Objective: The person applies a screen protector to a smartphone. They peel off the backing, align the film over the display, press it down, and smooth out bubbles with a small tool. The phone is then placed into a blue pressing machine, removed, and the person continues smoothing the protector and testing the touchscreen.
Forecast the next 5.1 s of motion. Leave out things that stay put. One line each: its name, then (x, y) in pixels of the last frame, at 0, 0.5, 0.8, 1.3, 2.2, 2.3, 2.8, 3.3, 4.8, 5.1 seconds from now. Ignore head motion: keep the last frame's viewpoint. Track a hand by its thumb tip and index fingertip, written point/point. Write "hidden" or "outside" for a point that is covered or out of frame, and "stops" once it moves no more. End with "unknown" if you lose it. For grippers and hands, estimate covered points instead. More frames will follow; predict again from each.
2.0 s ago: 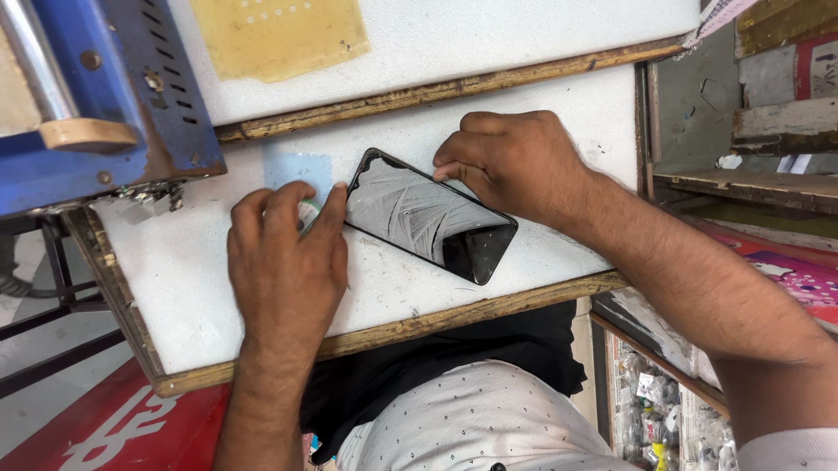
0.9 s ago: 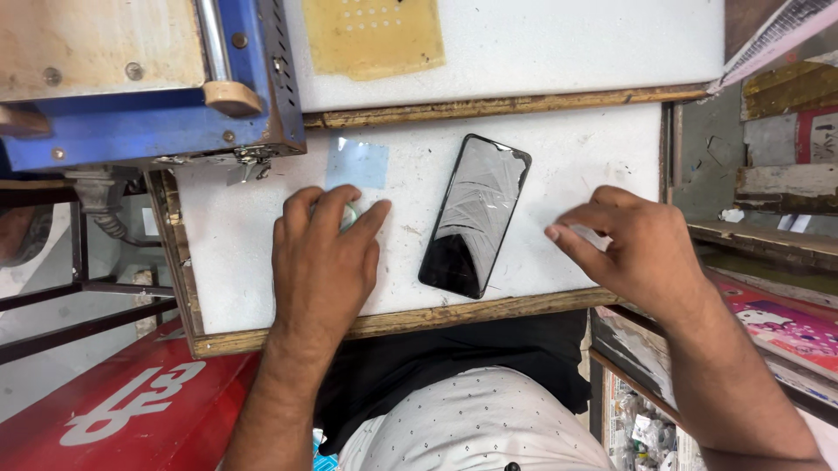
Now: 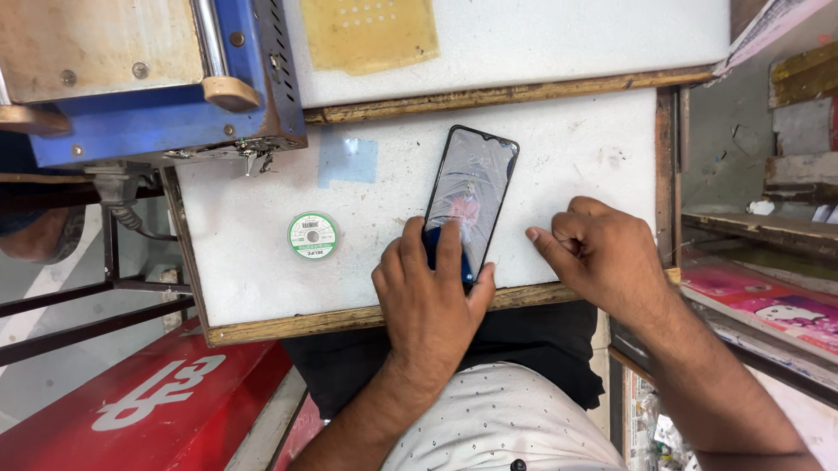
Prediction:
small green and white wire spool: (313, 237) (340, 228) (342, 220) hidden hidden hidden hidden hidden hidden hidden
left hand: (488, 271)/(450, 224) (478, 289)/(433, 226) (381, 253)/(366, 210) (352, 241)/(352, 212) (405, 286)/(405, 219) (407, 277)/(411, 208) (406, 280)/(395, 225) (419, 290)/(405, 206) (423, 283)/(401, 237) (423, 284)/(408, 231)
right hand: (533, 235)/(570, 256) (630, 288)/(647, 296) (648, 277)/(642, 287) (542, 243)/(532, 244) (526, 227)/(558, 249) (520, 225)/(554, 247) (528, 239)/(565, 258) (517, 244)/(559, 270) (491, 278)/(504, 220) (487, 267)/(521, 232)

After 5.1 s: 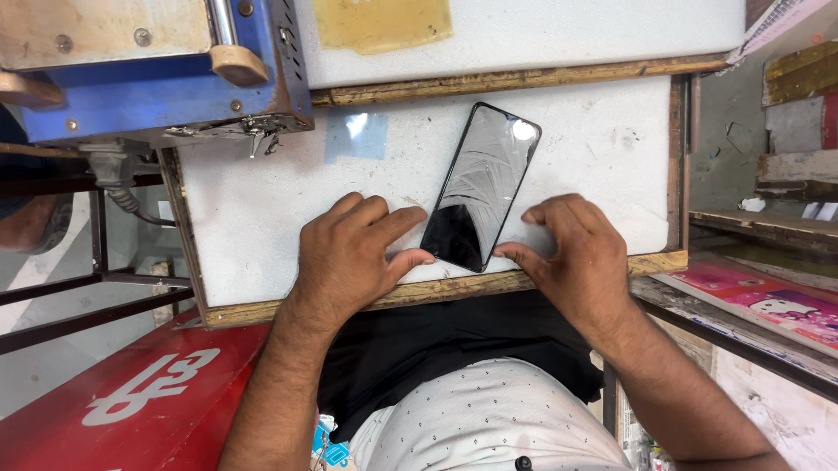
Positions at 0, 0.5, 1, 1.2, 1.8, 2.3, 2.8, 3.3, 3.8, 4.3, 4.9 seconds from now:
left hand: (430, 270)/(415, 215) (430, 267)/(419, 212) (429, 260)/(416, 204) (428, 261)/(424, 190) (427, 261)/(426, 194) (431, 260)/(428, 190) (428, 264)/(418, 196) (424, 268)/(420, 215) (425, 267)/(401, 215) (517, 178)/(517, 99) (416, 265)/(393, 204)
right hand: (494, 254)/(530, 218) (495, 255)/(535, 210) (495, 254)/(535, 223) (495, 253)/(531, 205) (499, 246)/(518, 189) (495, 246)/(517, 185) (496, 249)/(517, 190) (492, 251)/(518, 217) (495, 251)/(514, 213) (515, 263)/(516, 244) (516, 245)/(513, 243)

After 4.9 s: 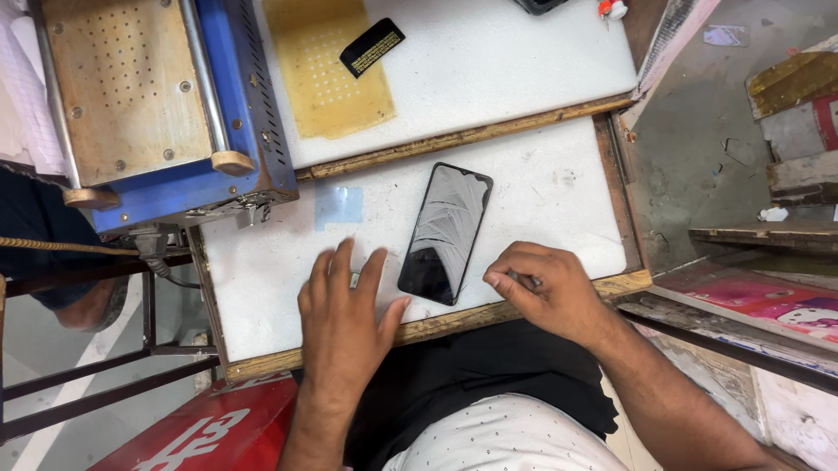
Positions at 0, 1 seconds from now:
left hand: (405, 304)/(379, 253) (410, 299)/(402, 260)
right hand: (489, 279)/(488, 278) (481, 276)/(511, 252)

